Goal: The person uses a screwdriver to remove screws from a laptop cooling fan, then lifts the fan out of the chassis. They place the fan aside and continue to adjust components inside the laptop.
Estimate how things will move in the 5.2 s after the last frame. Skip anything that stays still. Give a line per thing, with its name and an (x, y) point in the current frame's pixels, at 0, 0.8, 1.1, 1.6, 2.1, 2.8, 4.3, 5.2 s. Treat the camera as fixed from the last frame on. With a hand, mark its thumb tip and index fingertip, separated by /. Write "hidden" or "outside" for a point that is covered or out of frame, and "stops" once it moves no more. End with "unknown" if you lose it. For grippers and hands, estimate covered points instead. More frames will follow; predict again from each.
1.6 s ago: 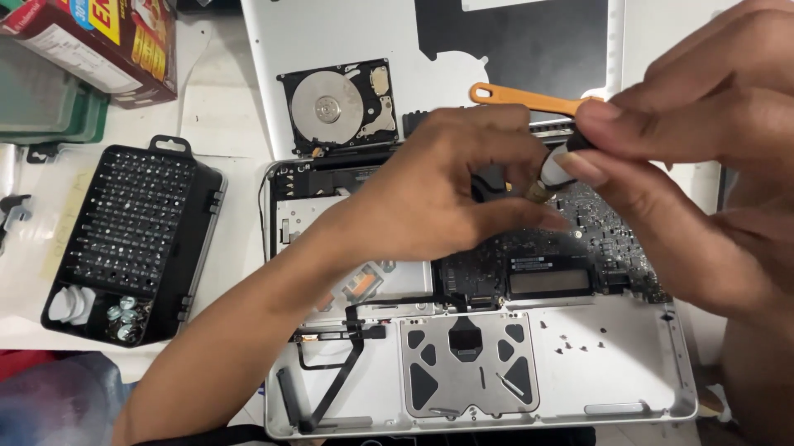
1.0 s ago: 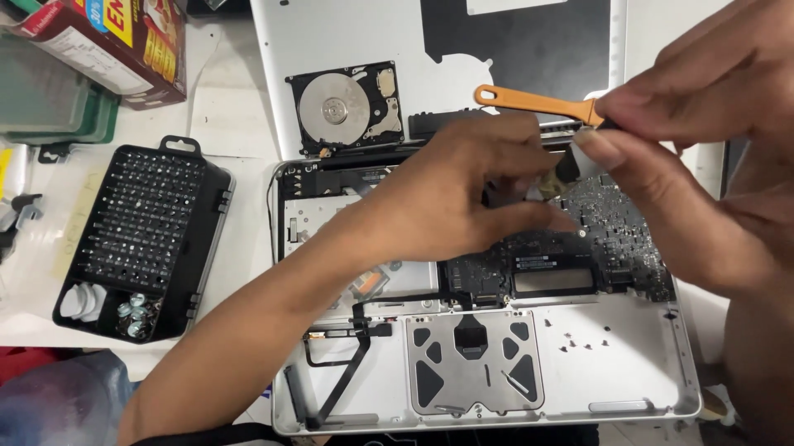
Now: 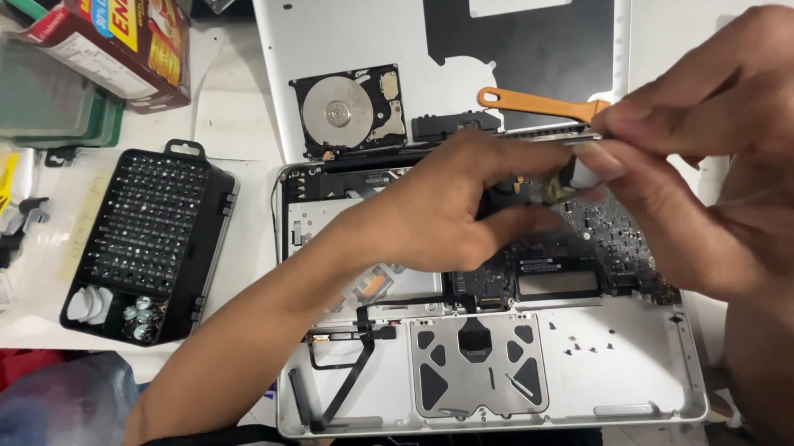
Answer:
left hand: (565, 223)/(598, 188) (576, 235)/(534, 201) (567, 229)/(538, 220) (577, 253)/(533, 193) (565, 232)/(562, 213) (568, 223)/(561, 210) (575, 250)/(534, 202) (565, 228)/(556, 206)
right hand: (591, 140)/(592, 139) (579, 148)/(585, 133) (591, 135)/(626, 118) (584, 152)/(596, 130) (584, 144)/(592, 122) (587, 138)/(601, 126) (583, 148)/(620, 137) (558, 163)/(591, 114)

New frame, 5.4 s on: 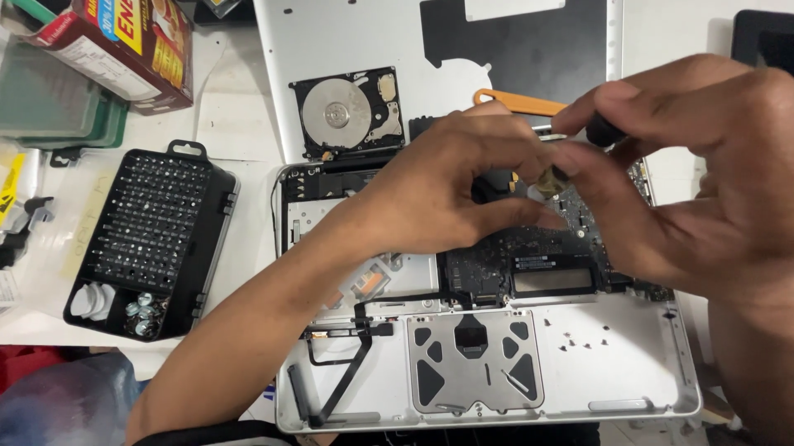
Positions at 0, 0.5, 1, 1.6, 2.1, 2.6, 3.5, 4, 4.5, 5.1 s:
black and white screwdriver with taped handle: (557, 173) (607, 146) (609, 147) (680, 85) (726, 81) (703, 108) (674, 96) (671, 104) (673, 115) (511, 164)
left hand: (556, 224)/(537, 199) (541, 241)/(555, 203) (535, 264)/(543, 233) (537, 344)/(546, 343) (563, 328)/(571, 322) (524, 183)/(504, 180) (493, 203)/(511, 202) (436, 173)/(488, 153) (436, 164)/(494, 146) (445, 213)/(475, 202)
right hand: (553, 150)/(590, 112) (634, 93)/(705, 27) (618, 58)/(626, 94) outside outside (709, 5)/outside outside/(698, 21) (717, 7)/(714, 18) (732, 44)/(710, 29) (547, 131)/(580, 94)

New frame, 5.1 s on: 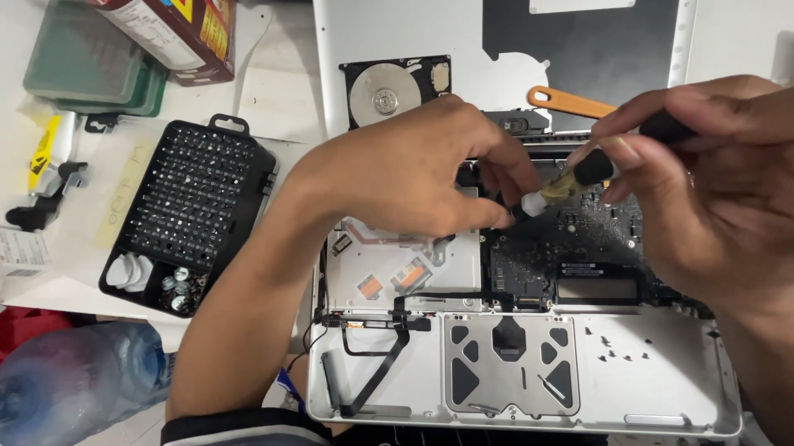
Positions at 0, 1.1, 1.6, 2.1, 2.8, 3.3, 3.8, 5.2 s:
black and white screwdriver with taped handle: (586, 172) (542, 179) (564, 164) (558, 171) (564, 184) (571, 191) (577, 181) (696, 113)
left hand: (511, 217)/(539, 208) (518, 225)/(491, 207) (555, 232)/(535, 191) (597, 227)/(548, 183) (541, 224)/(557, 188) (563, 245)/(548, 189) (581, 259)/(557, 200) (564, 262)/(542, 267)
right hand: (629, 140)/(681, 105) (554, 165)/(594, 137) (586, 144)/(616, 121) (583, 151)/(615, 118) (592, 171)/(616, 151) (604, 185)/(591, 150) (606, 172)/(593, 143) outside/(775, 119)

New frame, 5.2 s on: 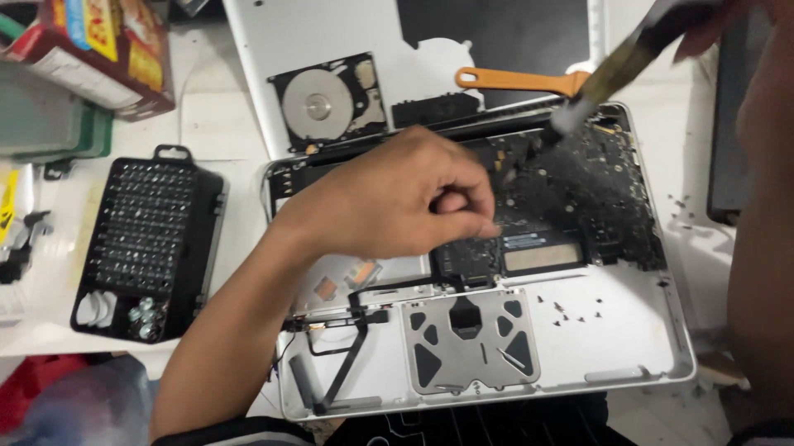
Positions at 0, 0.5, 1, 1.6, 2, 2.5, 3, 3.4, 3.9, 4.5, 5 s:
black and white screwdriver with taped handle: (615, 69) hidden hidden (659, 34) (671, 29) (694, 29) (687, 35) (676, 68) (585, 101) (517, 125) (514, 123)
left hand: (495, 236)/(476, 244) (540, 306)/(523, 310) (477, 223)/(476, 173) (464, 224)/(466, 131) (459, 223)/(480, 136) (438, 219)/(478, 140) (445, 219)/(442, 153) (445, 216)/(445, 152) (438, 215)/(444, 120) (439, 220)/(447, 133) (440, 216)/(443, 143)

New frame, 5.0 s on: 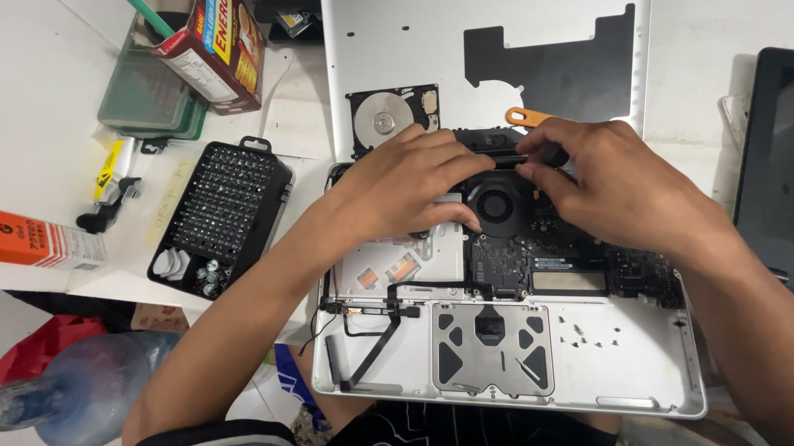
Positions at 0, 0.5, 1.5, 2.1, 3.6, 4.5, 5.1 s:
black and white screwdriver with taped handle: (555, 155) (554, 153) (566, 167) (571, 162) (571, 163) (569, 160) (577, 159)
left hand: (476, 228)/(489, 165) (479, 225)/(486, 173) (487, 187)/(493, 166) (508, 177)/(507, 181) (494, 180)/(497, 188) (508, 181)/(505, 175) (517, 182)/(525, 163)
right hand: (529, 171)/(523, 154) (531, 171)/(524, 155) (551, 185)/(542, 171) (564, 179)/(544, 174) (576, 179)/(564, 176) (567, 181)/(553, 177) (576, 179)/(563, 172)

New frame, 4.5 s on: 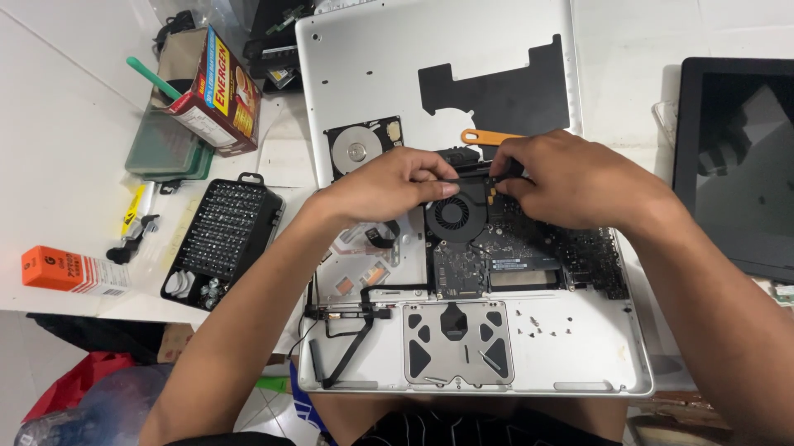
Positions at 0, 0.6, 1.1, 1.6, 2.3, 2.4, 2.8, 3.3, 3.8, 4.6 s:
black flat ribbon cable: (367, 304) (367, 304) (367, 304) (367, 304) (367, 304) (367, 304) (367, 304) (367, 304) (356, 339) (342, 359)
left hand: (456, 190)/(459, 186) (459, 189)/(471, 174) (451, 195)/(458, 180) (455, 191)/(452, 172) (454, 194)/(443, 162) (449, 199)/(444, 166) (447, 193)/(442, 162) (445, 195)/(431, 162) (422, 300)/(412, 287) (423, 295)/(399, 292)
right hand: (508, 186)/(501, 184) (510, 183)/(505, 178) (510, 184)/(504, 182) (506, 185)/(497, 179) (502, 203)/(492, 175) (501, 204)/(492, 175) (501, 202)/(498, 176) (500, 202)/(494, 176) (493, 196)/(498, 181) (478, 191)/(492, 191)

